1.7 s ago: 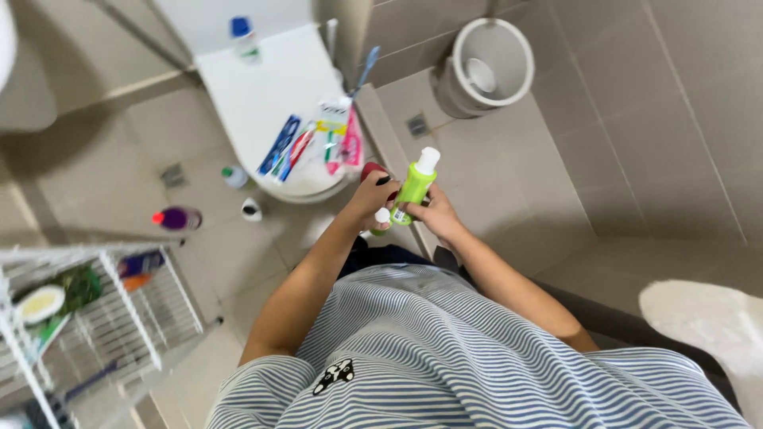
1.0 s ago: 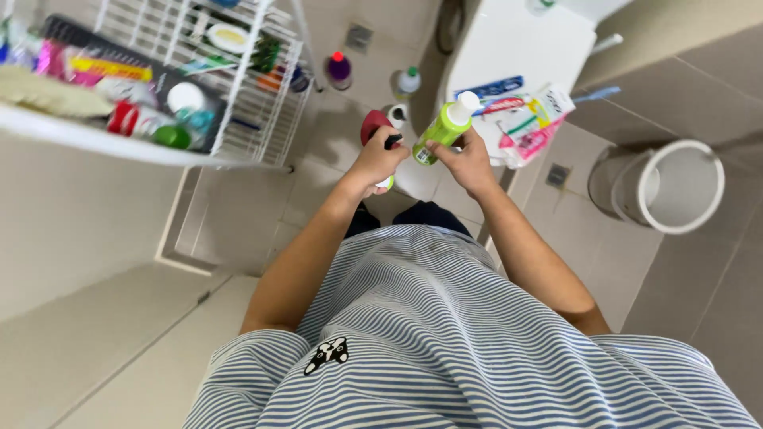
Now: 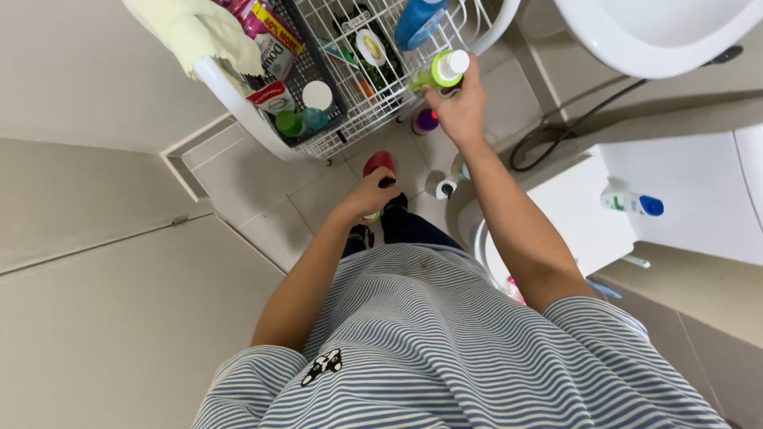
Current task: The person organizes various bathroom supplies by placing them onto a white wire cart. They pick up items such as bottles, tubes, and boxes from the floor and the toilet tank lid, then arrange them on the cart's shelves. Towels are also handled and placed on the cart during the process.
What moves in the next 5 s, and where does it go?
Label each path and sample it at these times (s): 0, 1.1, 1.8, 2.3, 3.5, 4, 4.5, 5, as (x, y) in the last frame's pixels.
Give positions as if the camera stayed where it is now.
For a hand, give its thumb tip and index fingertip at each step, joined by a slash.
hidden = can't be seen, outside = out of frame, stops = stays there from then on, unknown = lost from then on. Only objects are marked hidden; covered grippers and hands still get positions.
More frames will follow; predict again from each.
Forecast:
lime green bottle with white cap: (438, 73) (403, 65) (397, 68) (397, 68) (397, 68) (397, 68) (397, 68) (400, 60)
dark red pump bottle: (379, 167) (377, 161) (371, 157) (379, 167) (335, 9) outside outside outside
left hand: (399, 191)/(394, 178) (399, 173)/(393, 166) (395, 176)/(389, 167) (399, 184)/(393, 184) (370, 100)/(357, 72) (369, 57)/(360, 41) (370, 48)/(369, 34) (398, 46)/(395, 30)
right hand: (424, 87)/(450, 60) (398, 72)/(411, 40) (421, 114)/(409, 79) (388, 173)/(369, 158) outside outside outside (404, 62)/(394, 30)

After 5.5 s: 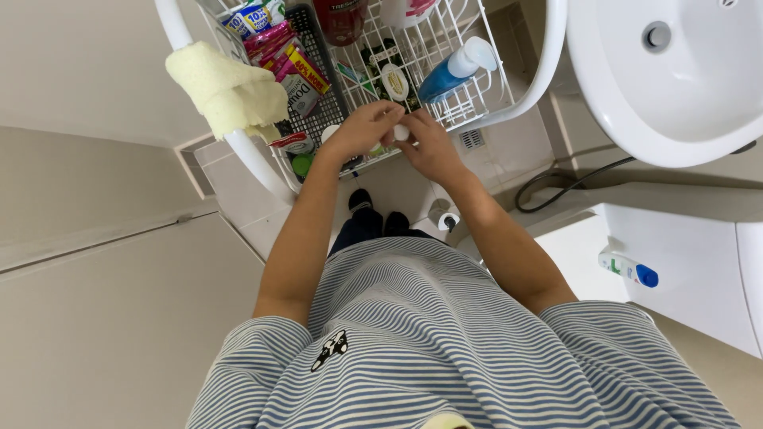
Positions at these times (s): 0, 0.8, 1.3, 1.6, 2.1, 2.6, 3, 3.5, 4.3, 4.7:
lime green bottle with white cap: (374, 149) (368, 134) (376, 136) stops
left hand: (400, 111)/(403, 114) (389, 118)/(386, 101) (403, 194)/(405, 192) (410, 232)/(404, 241) (415, 310)/(402, 315) (475, 357)/(467, 353) (479, 335)/(487, 325) (449, 245)/(458, 233) (446, 216)/(452, 207) (451, 217)/(458, 210)
right hand: (399, 143)/(397, 120) (403, 146)/(411, 114) (446, 211)/(450, 206) (451, 257)/(457, 263) (446, 366)/(434, 367) (472, 428)/(466, 425) (489, 397)/(492, 391) (462, 275)/(469, 271) (447, 222)/(451, 217) (456, 229)/(457, 222)

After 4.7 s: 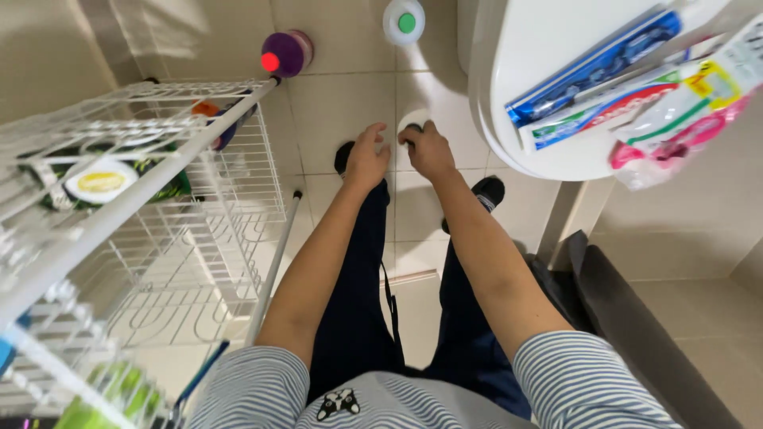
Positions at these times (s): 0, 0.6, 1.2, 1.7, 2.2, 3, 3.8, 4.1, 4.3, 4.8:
white bottle with black pump: (414, 125) (398, 255) outside outside outside outside outside stops
left hand: (388, 148)/(382, 125) (408, 307)/(368, 298) outside unknown
right hand: (411, 146)/(401, 139) (396, 365)/(375, 353) outside unknown

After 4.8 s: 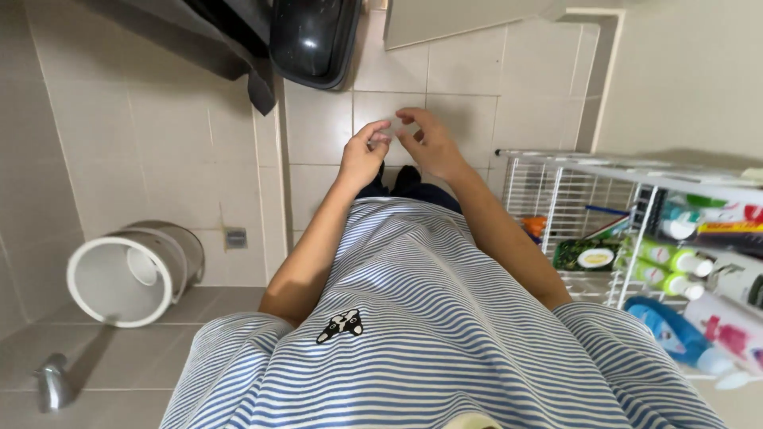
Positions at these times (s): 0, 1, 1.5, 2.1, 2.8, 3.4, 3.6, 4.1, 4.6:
peach cloth: outside outside outside outside (255, 168) (195, 300) (177, 318) (69, 344) outside
left hand: (385, 143)/(388, 123) outside outside (265, 2)/outside (257, 175)/(238, 173) (190, 308)/(190, 308) (165, 335)/(174, 329) (55, 353)/(69, 348) outside
right hand: (398, 134)/(398, 115) outside outside outside (231, 168)/(223, 167) (169, 313)/(157, 316) (153, 327)/(144, 330) (31, 348)/(29, 358) outside

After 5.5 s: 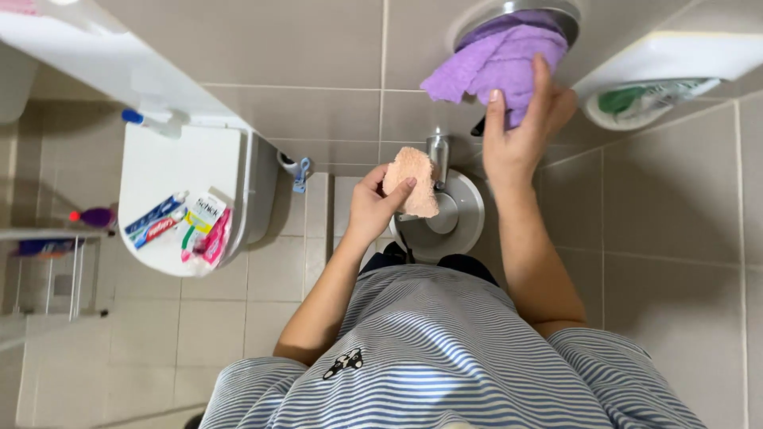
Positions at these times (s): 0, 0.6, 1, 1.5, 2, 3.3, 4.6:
peach cloth: (412, 181) (437, 172) (457, 207) (408, 290) (392, 403) (224, 375) outside
purple cloth: (498, 66) (486, 62) (486, 88) (417, 279) (393, 384) (232, 364) outside
left hand: (413, 181)/(408, 170) (461, 185)/(450, 173) (487, 234)/(471, 224) (438, 324)/(425, 320) outside (216, 421)/(200, 422) outside
right hand: (496, 97)/(536, 62) (515, 91)/(543, 52) (532, 113)/(537, 101) (463, 313)/(454, 308) outside (218, 403)/(171, 417) outside

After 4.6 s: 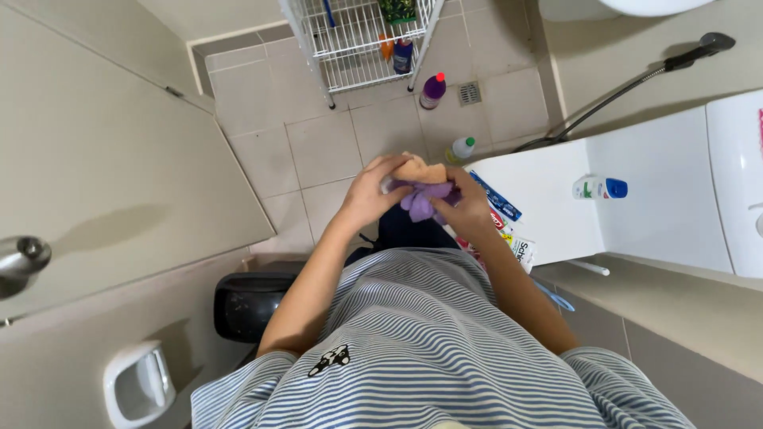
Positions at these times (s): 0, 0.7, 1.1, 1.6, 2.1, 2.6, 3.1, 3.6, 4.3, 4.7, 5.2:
peach cloth: (417, 170) outside outside outside outside outside outside outside outside outside hidden
purple cloth: (423, 198) (544, 25) outside outside outside outside outside outside outside outside hidden
left hand: (406, 191)/(407, 156) outside outside outside outside outside outside outside outside outside (482, 22)/(492, 14)
right hand: (433, 199)/(439, 173) outside outside outside outside outside outside outside outside outside (521, 23)/(528, 19)

